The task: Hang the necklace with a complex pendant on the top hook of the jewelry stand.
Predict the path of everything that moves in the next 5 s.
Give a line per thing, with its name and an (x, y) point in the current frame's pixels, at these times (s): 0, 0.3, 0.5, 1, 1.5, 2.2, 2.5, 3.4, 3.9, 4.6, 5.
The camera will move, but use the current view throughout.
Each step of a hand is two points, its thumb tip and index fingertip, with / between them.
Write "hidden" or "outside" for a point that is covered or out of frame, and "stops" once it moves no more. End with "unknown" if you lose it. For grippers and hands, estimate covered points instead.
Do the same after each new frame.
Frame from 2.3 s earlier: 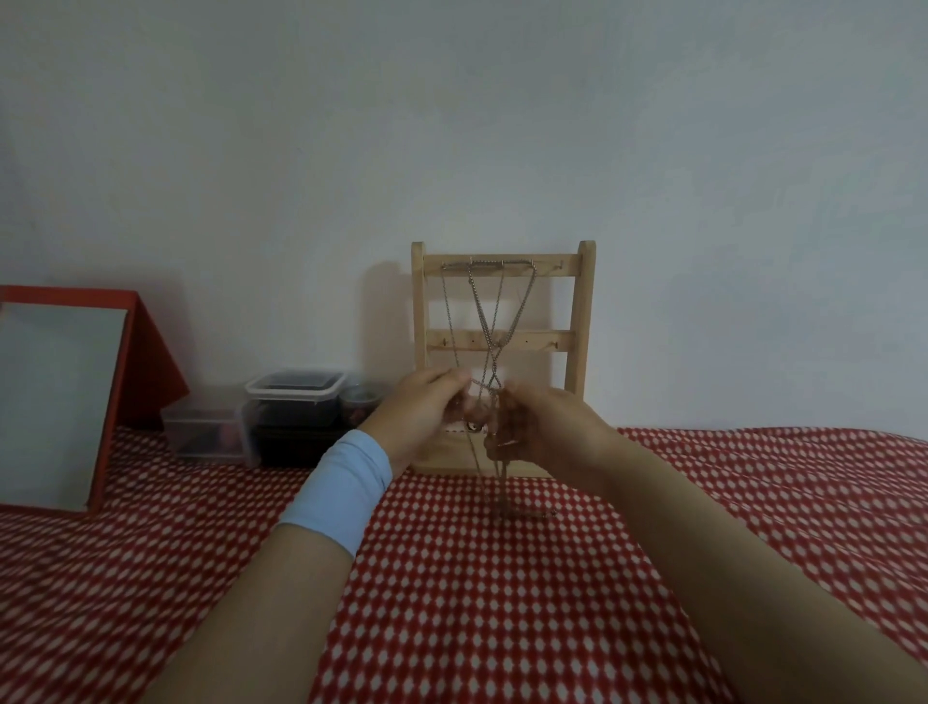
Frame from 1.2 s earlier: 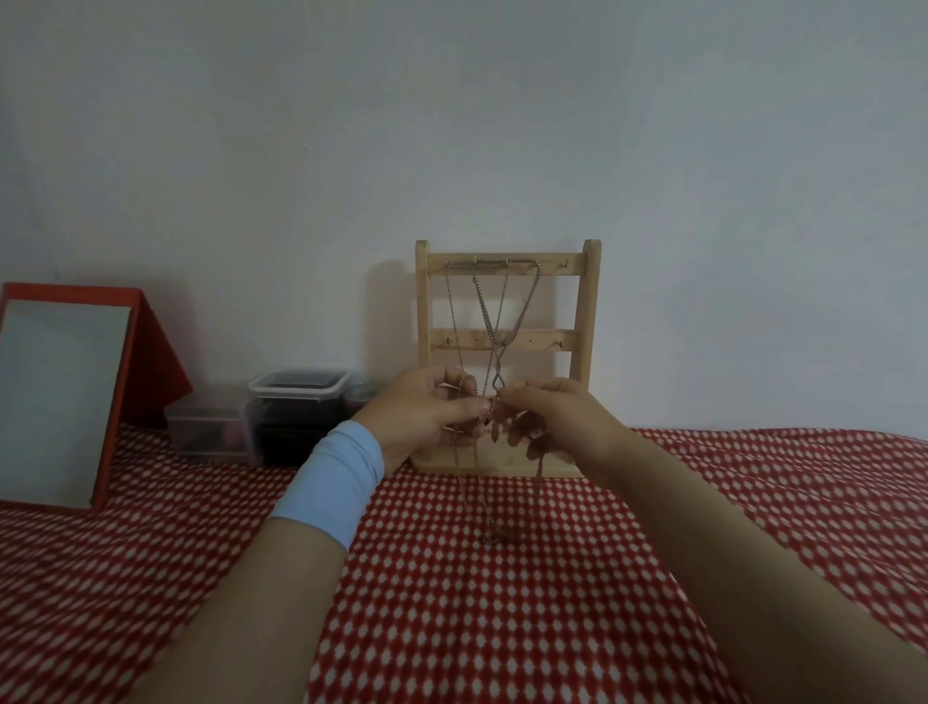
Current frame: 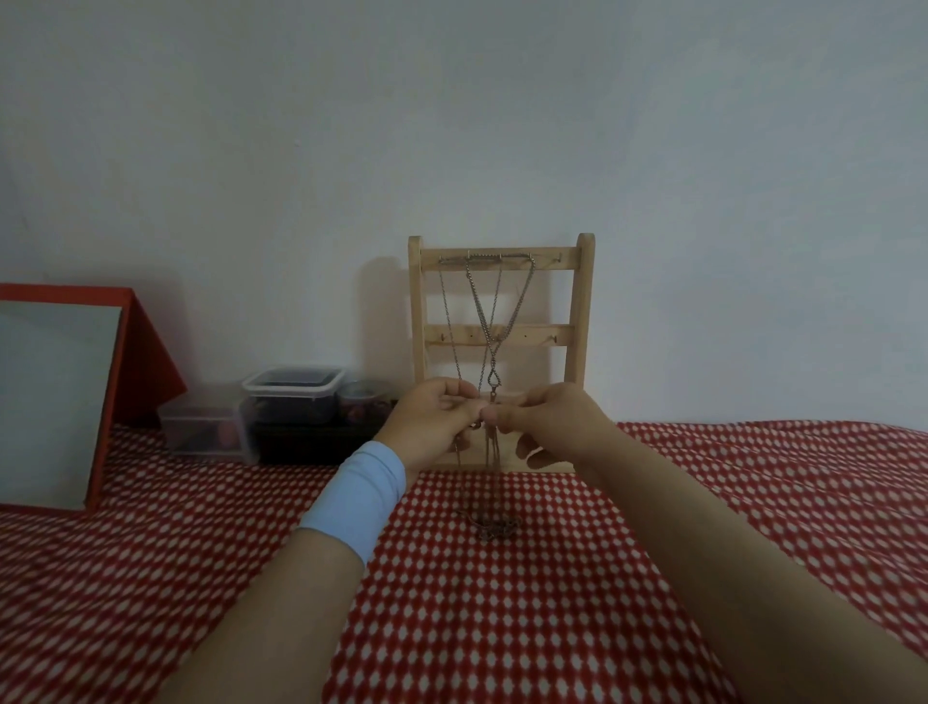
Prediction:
short silver chain necklace: (494, 462) (494, 461) (500, 460) (493, 461) (490, 462) (497, 485) (539, 456) (559, 485) (518, 410) (502, 442) (495, 410)
long thin metal chain necklace: (486, 501) (484, 501) (487, 499) (484, 497) (485, 496) (489, 499) (483, 486) (350, 519) (313, 521) stops
left hand: (485, 406)/(483, 397) (487, 398)/(493, 395) (492, 406)/(491, 405) (490, 418)/(493, 406) (488, 402)/(494, 426) (473, 418)/(462, 454) (420, 370)/(421, 399) (391, 494)/(376, 481) (526, 445)/(540, 441) (487, 422)/(486, 455) (494, 396)/(488, 431)
right hand: (482, 410)/(491, 420) (493, 408)/(486, 420) (494, 408)/(487, 420) (495, 405)/(482, 424) (486, 396)/(485, 406) (490, 454)/(489, 480) (537, 361)/(551, 393) (541, 441)/(552, 476) (512, 372)/(542, 404) (517, 445)/(525, 459) (493, 408)/(485, 438)

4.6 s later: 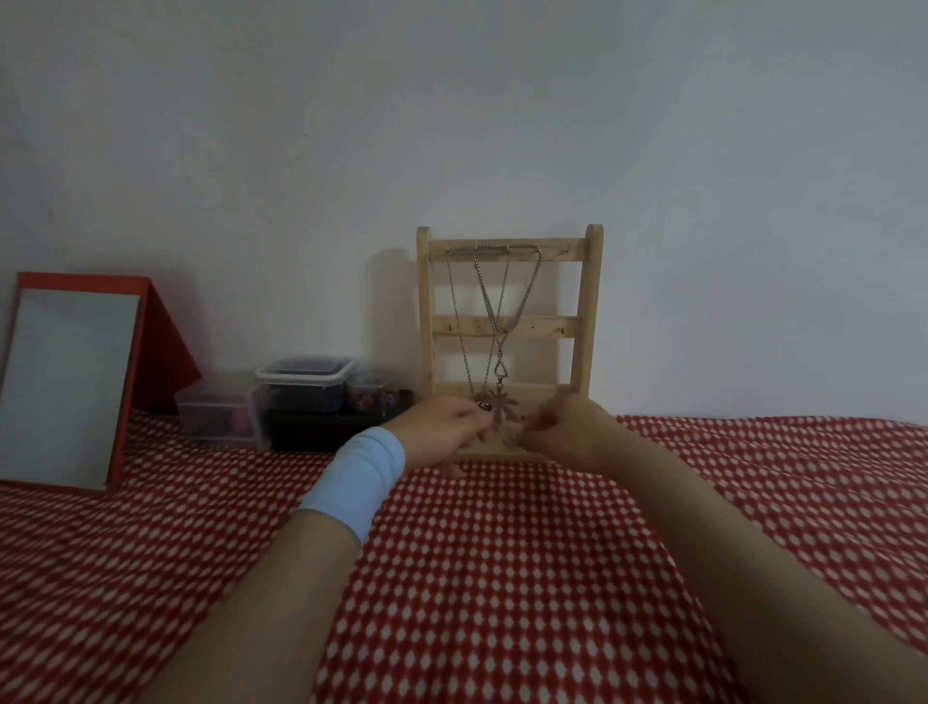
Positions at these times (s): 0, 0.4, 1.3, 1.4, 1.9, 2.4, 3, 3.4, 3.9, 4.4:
short silver chain necklace: (508, 433) (501, 400) (568, 234) (568, 232) (569, 252) (575, 263) (572, 285) (564, 302) stops
long thin metal chain necklace: (320, 501) (320, 501) (320, 501) (320, 501) (320, 501) (320, 501) (320, 501) (320, 501) (319, 518) (354, 451)
left hand: (492, 411)/(491, 445) (499, 386)/(493, 421) (524, 233)/(519, 265) (522, 230)/(518, 268) (536, 241)/(539, 284) (533, 235)/(520, 273) (560, 328)/(568, 353) (449, 404)/(451, 420) (354, 522)/(357, 515) (397, 453)/(405, 455)
right hand: (522, 436)/(530, 450) (498, 398)/(490, 428) (612, 218)/(617, 264) (610, 217)/(620, 267) (591, 261)/(602, 314) (581, 278)/(575, 319) (581, 314)/(567, 332) (492, 425)/(494, 440) (358, 523)/(358, 508) (419, 396)/(412, 415)

